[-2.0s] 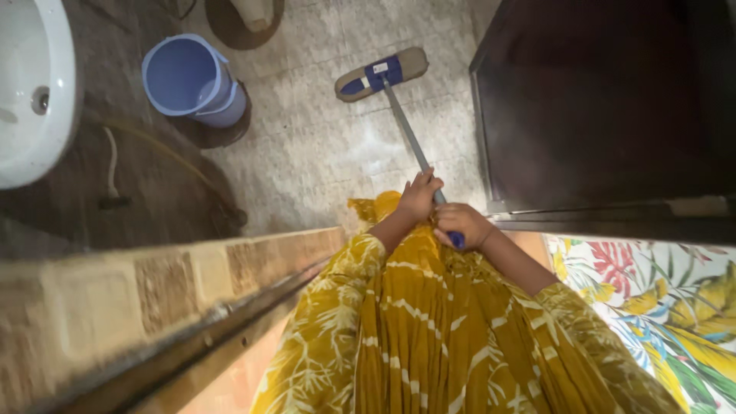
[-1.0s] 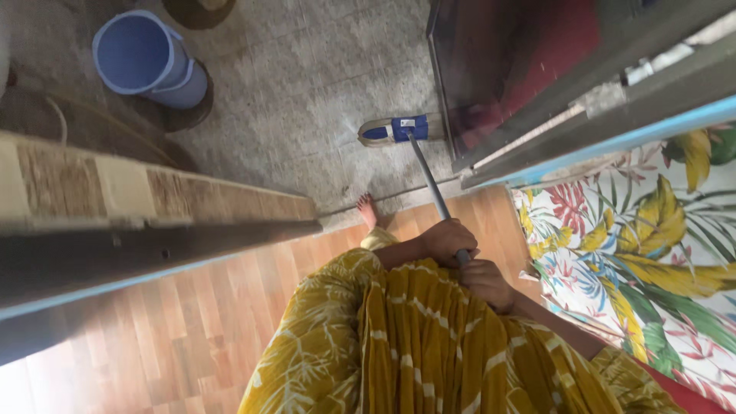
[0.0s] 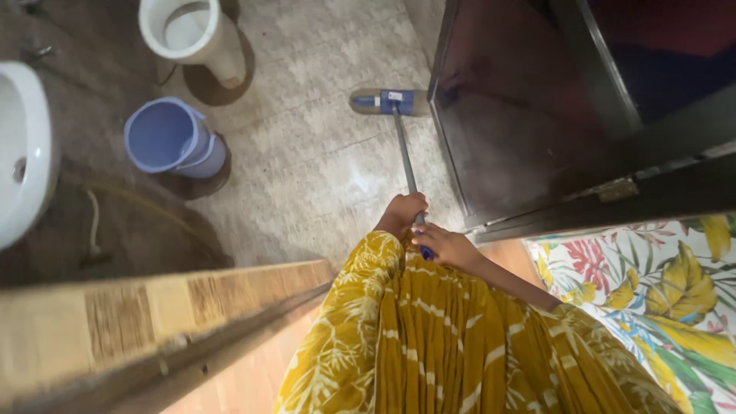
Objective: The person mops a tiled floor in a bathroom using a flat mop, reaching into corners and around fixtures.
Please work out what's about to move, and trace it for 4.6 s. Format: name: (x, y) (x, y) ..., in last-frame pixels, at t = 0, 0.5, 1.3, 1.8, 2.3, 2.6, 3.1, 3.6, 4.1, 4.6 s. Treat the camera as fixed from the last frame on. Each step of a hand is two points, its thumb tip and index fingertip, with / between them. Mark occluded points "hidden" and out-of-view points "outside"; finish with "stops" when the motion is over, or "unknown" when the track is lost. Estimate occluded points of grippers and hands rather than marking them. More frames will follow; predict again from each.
flat mop with grey pole and blue head: (403, 138) (422, 205) (375, 105) (377, 141) (384, 234) (369, 225) (317, 155) (334, 167) (387, 259) (339, 224)
dark maroon door: (558, 103) (558, 103) (523, 87) (518, 103) stops
left hand: (424, 212)/(419, 212) (456, 260)/(447, 258) (406, 170)/(407, 168) (416, 201)/(413, 198) (451, 271)/(436, 269) (445, 309)/(447, 288) (388, 220)/(388, 209) (396, 228)/(398, 222) (464, 283)/(460, 282) (440, 268)/(438, 263)
right hand: (431, 259)/(417, 238) (469, 309)/(450, 299) (495, 162)/(504, 123) (465, 184)/(470, 151) (458, 326)/(453, 322) (451, 312)/(445, 306) (376, 244)/(379, 240) (403, 257)/(403, 249) (474, 326)/(472, 315) (436, 291)/(437, 284)

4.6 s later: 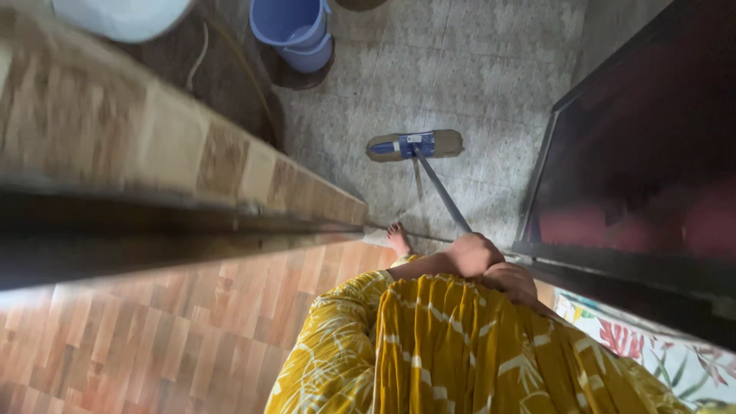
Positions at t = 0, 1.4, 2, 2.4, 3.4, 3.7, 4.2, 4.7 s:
flat mop with grey pole and blue head: (431, 175) (471, 275) (491, 163) (501, 107) (543, 277) (542, 201) (540, 115) (513, 244)
left hand: (496, 270)/(495, 264) (518, 384)/(531, 369) (512, 285)/(515, 272) (494, 219)/(500, 212) (550, 368)/(563, 364) (536, 303)/(548, 296) (524, 206)/(526, 200) (525, 309)/(522, 302)
right hand: (491, 288)/(495, 283) outside (507, 292)/(514, 293) (499, 235)/(504, 233) outside (549, 345)/(560, 338) (518, 236)/(520, 221) (532, 359)/(535, 352)

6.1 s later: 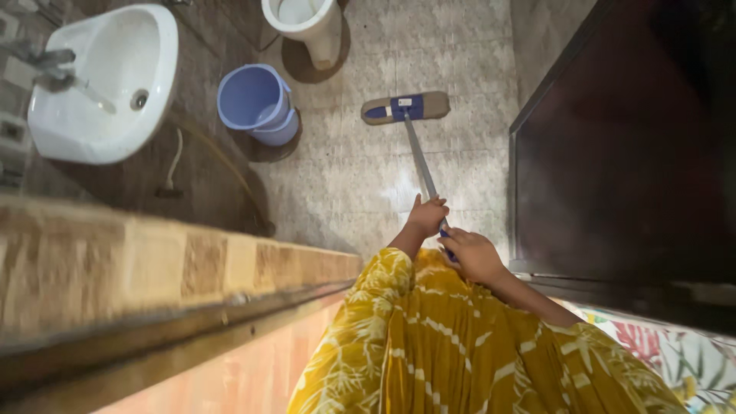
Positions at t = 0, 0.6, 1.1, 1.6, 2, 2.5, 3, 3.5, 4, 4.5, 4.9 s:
flat mop with grey pole and blue head: (415, 146) (442, 274) (407, 222) (379, 160) (404, 218) (438, 272) (377, 196) (370, 198) (455, 300) (484, 319) (459, 190)
left hand: (441, 224)/(445, 216) (501, 321)/(498, 313) (464, 299)/(465, 289) (419, 248)/(423, 235) (472, 268)/(461, 262) (520, 321)/(517, 310) (440, 249)/(439, 236) (418, 258)/(421, 246) (517, 367)/(516, 356) (534, 410)/(539, 395) (493, 275)/(498, 263)
right hand: (443, 254)/(442, 240) (523, 367)/(522, 359) (471, 334)/(476, 326) (429, 274)/(419, 267) (480, 301)/(479, 299) (546, 365)/(544, 354) (436, 262)/(441, 261) (426, 279)/(426, 280) (534, 408)/(532, 409) outside (499, 287)/(500, 287)

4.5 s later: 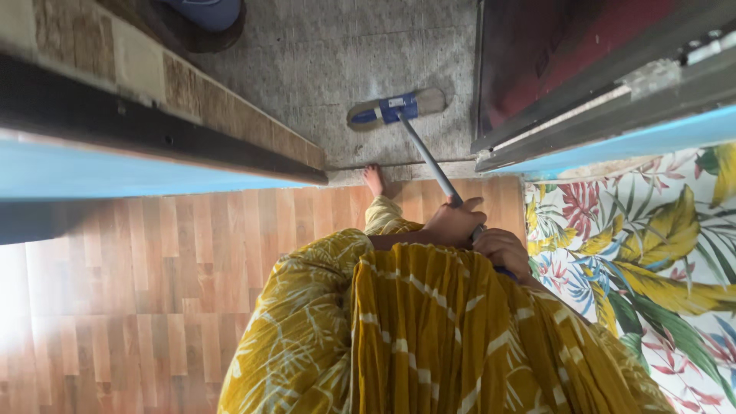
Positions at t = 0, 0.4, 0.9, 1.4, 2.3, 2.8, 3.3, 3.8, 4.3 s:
flat mop with grey pole and blue head: (423, 151) (395, 3) outside (467, 131) outside outside (451, 99) (407, 78) outside
left hand: (474, 239)/(479, 226) (438, 114)/(443, 101) (424, 74)/(429, 48) (490, 222)/(499, 202) (479, 119)/(483, 111) (445, 90)/(447, 83) (484, 180)/(479, 174) (458, 183)/(458, 171) (398, 65)/(404, 51)
right hand: (477, 270)/(489, 262) (436, 103)/(438, 105) (419, 69)/(417, 64) (503, 239)/(502, 236) (467, 129)/(474, 122) (440, 99)/(441, 86) (499, 218)/(496, 206) (455, 206)/(448, 200) (399, 72)/(397, 65)

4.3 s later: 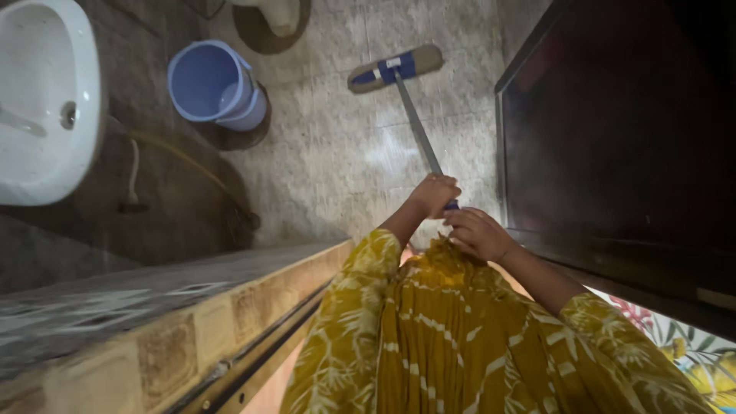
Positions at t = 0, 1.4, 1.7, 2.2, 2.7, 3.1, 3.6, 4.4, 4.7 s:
flat mop with grey pole and blue head: (412, 115) (429, 272) (409, 204) (397, 138) (434, 260) (478, 363) (466, 256) (487, 248) (544, 366)
left hand: (445, 212)/(450, 200) (488, 356)/(488, 347) (460, 281)/(460, 279) (437, 227)/(440, 224) (483, 330)/(484, 323) outside (497, 354)/(511, 350) (504, 311)/(512, 301) outside/(573, 405)
right hand: (453, 241)/(451, 236) (488, 382)/(486, 373) (456, 320)/(461, 315) (440, 266)/(440, 260) (487, 390)/(491, 388) outside (501, 393)/(503, 385) (514, 354)/(520, 360) outside

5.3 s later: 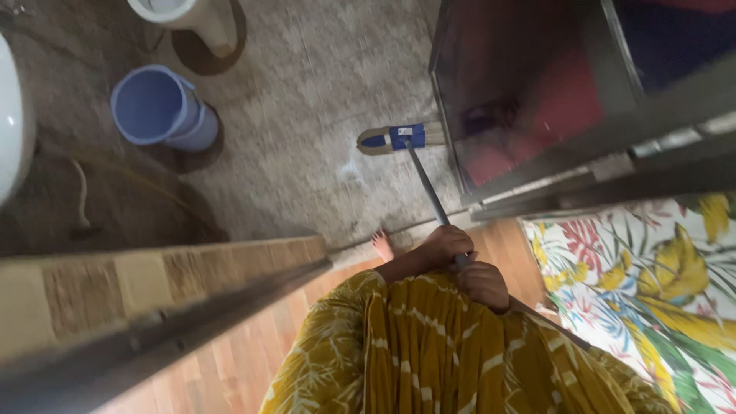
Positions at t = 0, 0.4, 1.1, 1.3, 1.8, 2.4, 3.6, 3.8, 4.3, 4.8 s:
flat mop with grey pole and blue head: (422, 174) (392, 86) (416, 183) (428, 208) (387, 157) (362, 111) (334, 179) (308, 136) (331, 188) (396, 286)
left hand: (472, 252)/(463, 252) (396, 188)/(401, 177) (436, 249)/(438, 242) (454, 275)/(455, 263) (434, 238)/(435, 229) (404, 191)/(405, 185) (411, 236)/(406, 225) (380, 208)/(371, 195) (407, 245)/(398, 230) (475, 321)/(471, 313)
right hand: (465, 301)/(472, 293) (396, 215)/(394, 196) (457, 298)/(437, 279) (464, 321)/(463, 306) (443, 273)/(440, 265) (410, 229)/(402, 214) (401, 266)/(408, 259) (372, 228)/(371, 223) (409, 276)/(403, 270) (492, 360)/(493, 354)

